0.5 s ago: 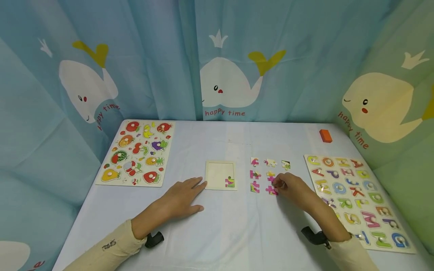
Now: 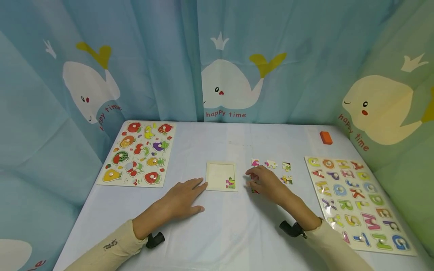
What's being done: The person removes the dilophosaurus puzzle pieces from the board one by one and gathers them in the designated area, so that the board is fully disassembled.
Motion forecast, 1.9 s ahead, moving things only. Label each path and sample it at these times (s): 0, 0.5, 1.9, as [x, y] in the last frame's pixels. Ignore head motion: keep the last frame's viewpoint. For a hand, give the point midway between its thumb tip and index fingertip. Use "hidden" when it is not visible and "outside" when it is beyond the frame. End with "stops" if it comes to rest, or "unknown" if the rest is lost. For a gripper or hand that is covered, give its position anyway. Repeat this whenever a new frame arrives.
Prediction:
green and pink corner puzzle piece: [231, 183] [231, 182] [284, 180]
right hand: [256, 180] [239, 183] [295, 182]

